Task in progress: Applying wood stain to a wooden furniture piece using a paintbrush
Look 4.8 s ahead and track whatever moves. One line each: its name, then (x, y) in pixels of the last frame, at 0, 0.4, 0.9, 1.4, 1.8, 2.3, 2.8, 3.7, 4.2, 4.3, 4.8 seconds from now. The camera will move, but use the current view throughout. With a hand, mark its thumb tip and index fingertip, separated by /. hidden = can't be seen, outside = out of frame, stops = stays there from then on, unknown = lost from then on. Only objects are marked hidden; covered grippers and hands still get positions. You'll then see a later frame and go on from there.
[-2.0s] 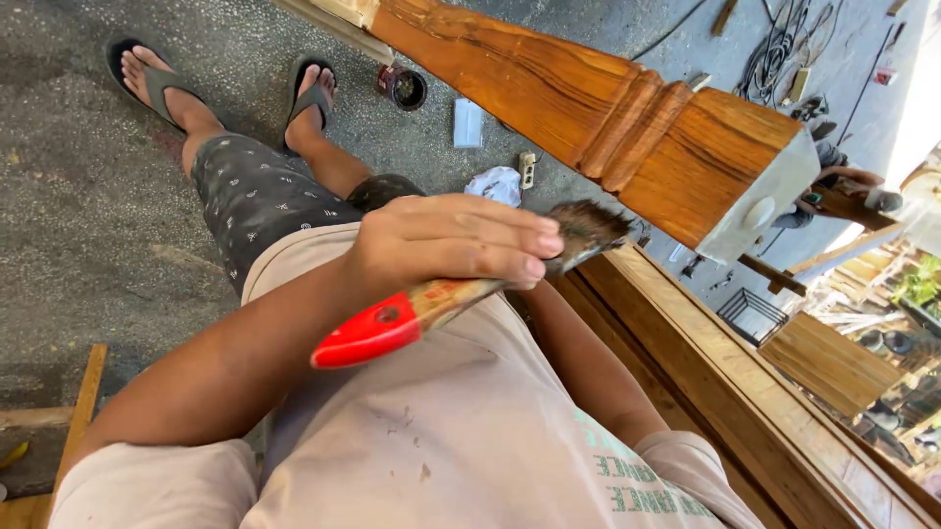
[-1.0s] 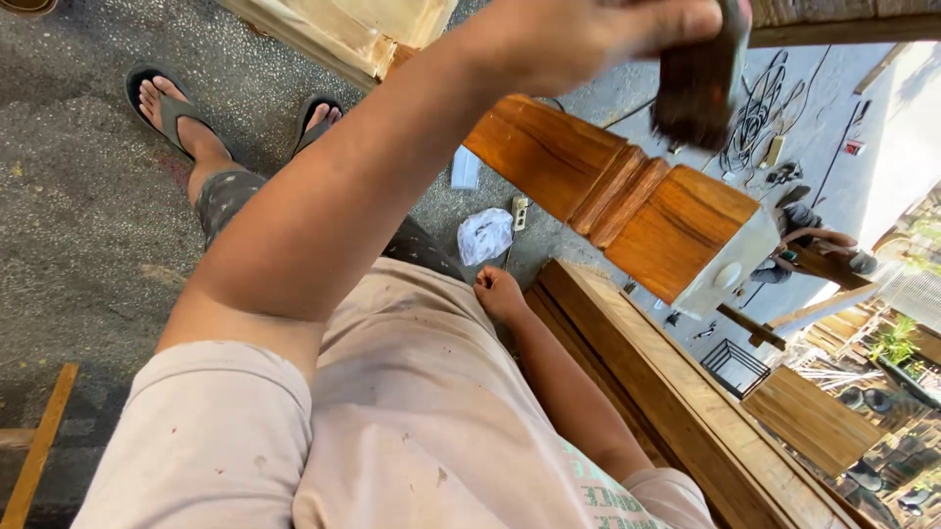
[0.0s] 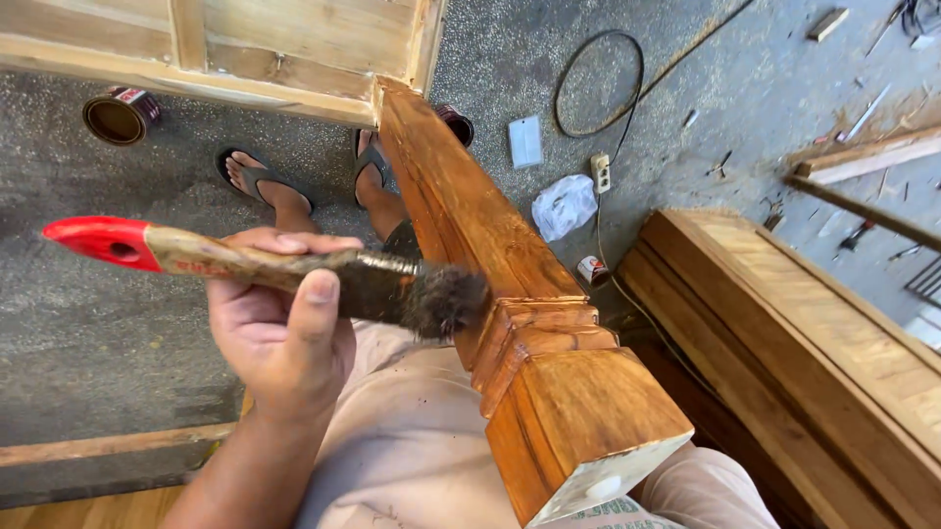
paintbrush with red-tipped wooden handle: (272, 269) (327, 250) (331, 255) (292, 337) (148, 413) (183, 502) (115, 323) (203, 62) (249, 55) (261, 32) (253, 42)
left hand: (330, 280)/(280, 247) (386, 264)/(341, 227) (365, 260)/(339, 241) (342, 348)/(303, 318) (200, 405)/(152, 400) (221, 506)/(170, 495) (60, 327)/(60, 302) (219, 61)/(199, 53) (269, 57)/(251, 51) (271, 30)/(258, 25) (265, 43)/(256, 44)
right hand: (483, 293)/(484, 291) (492, 289)/(487, 283) (507, 281)/(493, 270) (529, 281)/(512, 263) (465, 310)/(477, 318) (454, 299)/(466, 307) (469, 290)/(482, 296) (377, 307)/(393, 316) (374, 303)/(385, 314) stops

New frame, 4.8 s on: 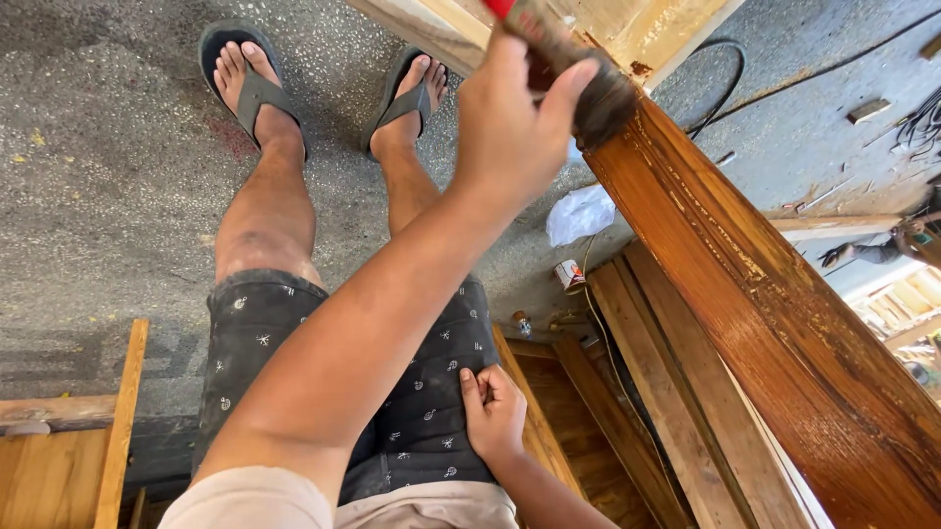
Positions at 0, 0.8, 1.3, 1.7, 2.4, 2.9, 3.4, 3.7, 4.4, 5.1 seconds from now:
paintbrush with red-tipped wooden handle: (559, 47) (525, 77) (533, 67) (561, 32) (522, 95) (509, 97) (498, 98) (531, 40) (522, 41) (560, 27)
left hand: (583, 63)/(560, 52) (559, 98)/(543, 83) (571, 91)/(555, 78) (593, 53)/(578, 32) (546, 123)/(530, 88) (535, 125)/(515, 93) (531, 124)/(517, 98) (576, 64)/(555, 30) (560, 61)/(533, 43) (579, 14)/outside

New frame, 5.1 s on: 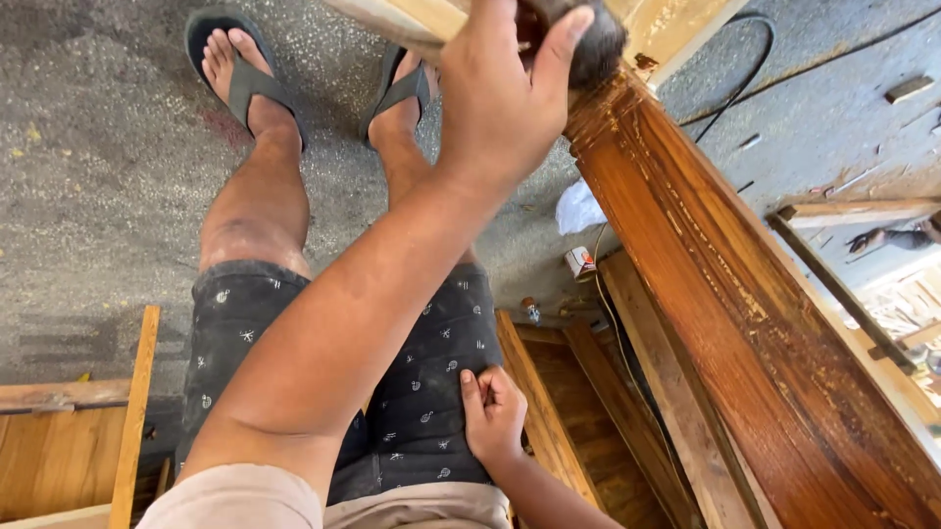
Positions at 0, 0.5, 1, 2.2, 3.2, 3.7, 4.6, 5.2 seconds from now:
paintbrush with red-tipped wooden handle: (559, 22) outside outside (469, 134) (539, 28) (530, 12) outside (570, 13)
left hand: (579, 9)/outside outside outside (514, 139)/(492, 107) (587, 53)/(585, 14) (566, 28)/outside (580, 17)/outside (582, 30)/(579, 19)

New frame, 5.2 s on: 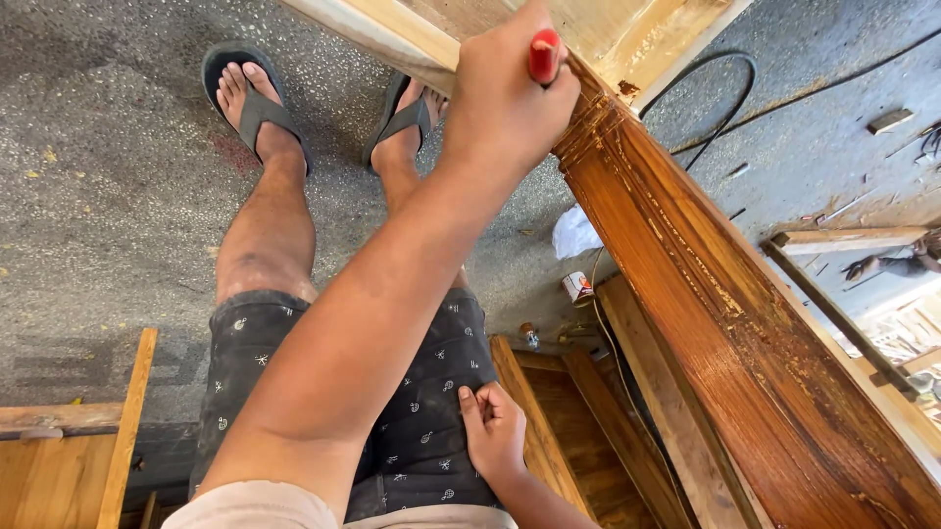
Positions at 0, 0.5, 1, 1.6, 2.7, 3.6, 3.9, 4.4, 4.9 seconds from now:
paintbrush with red-tipped wooden handle: (545, 59) (524, 60) (415, 213) outside outside hidden hidden hidden hidden
left hand: (557, 73)/(553, 65) (554, 78)/(552, 68) (457, 220)/(434, 204) outside (255, 317)/(239, 288) (222, 299)/(207, 279) (206, 279)/(184, 260) (195, 286)/(179, 268) (182, 285)/(167, 263)
right hand: (464, 395)/(475, 416) (470, 389)/(481, 410) (471, 339)/(479, 343) outside unknown

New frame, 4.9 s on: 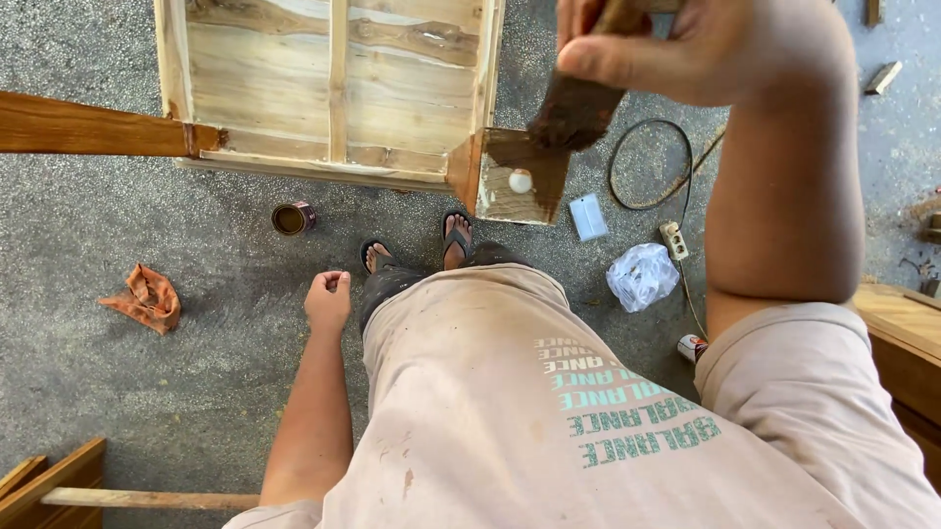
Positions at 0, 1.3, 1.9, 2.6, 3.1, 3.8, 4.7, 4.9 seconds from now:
paintbrush with red-tipped wooden handle: (610, 37) hidden (662, 208) (690, 237) (691, 199) (734, 398) (652, 375) (670, 367)
left hand: (342, 277)/(340, 279) (338, 269)/(334, 270) (330, 259)/(325, 261) (329, 260)/(324, 261) (330, 259)/(325, 260) stops

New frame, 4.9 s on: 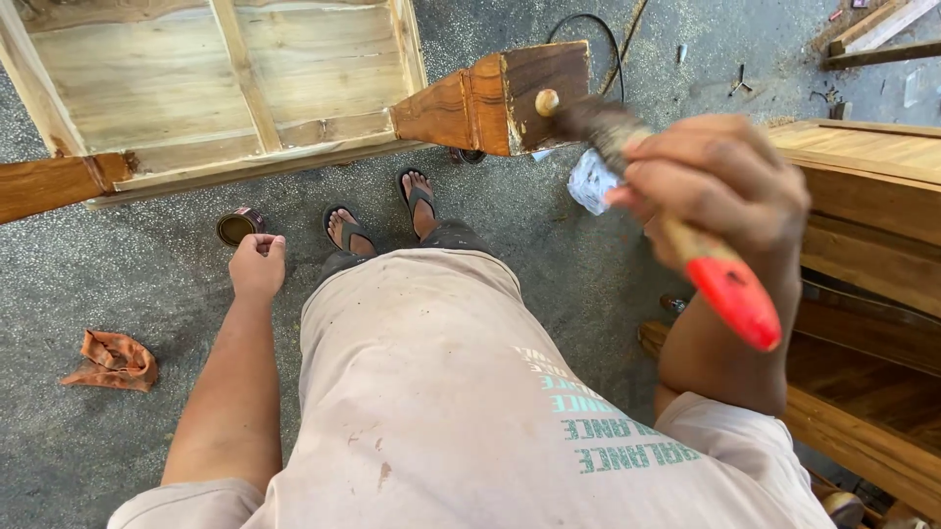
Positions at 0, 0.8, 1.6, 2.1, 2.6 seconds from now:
paintbrush with red-tipped wooden handle: (669, 213) (686, 202) (681, 191) (723, 153) (631, 179)
right hand: (596, 192)/(622, 186) (607, 188)/(634, 176) (589, 184)/(622, 161) (612, 144)/(666, 116) (547, 166)/(581, 142)

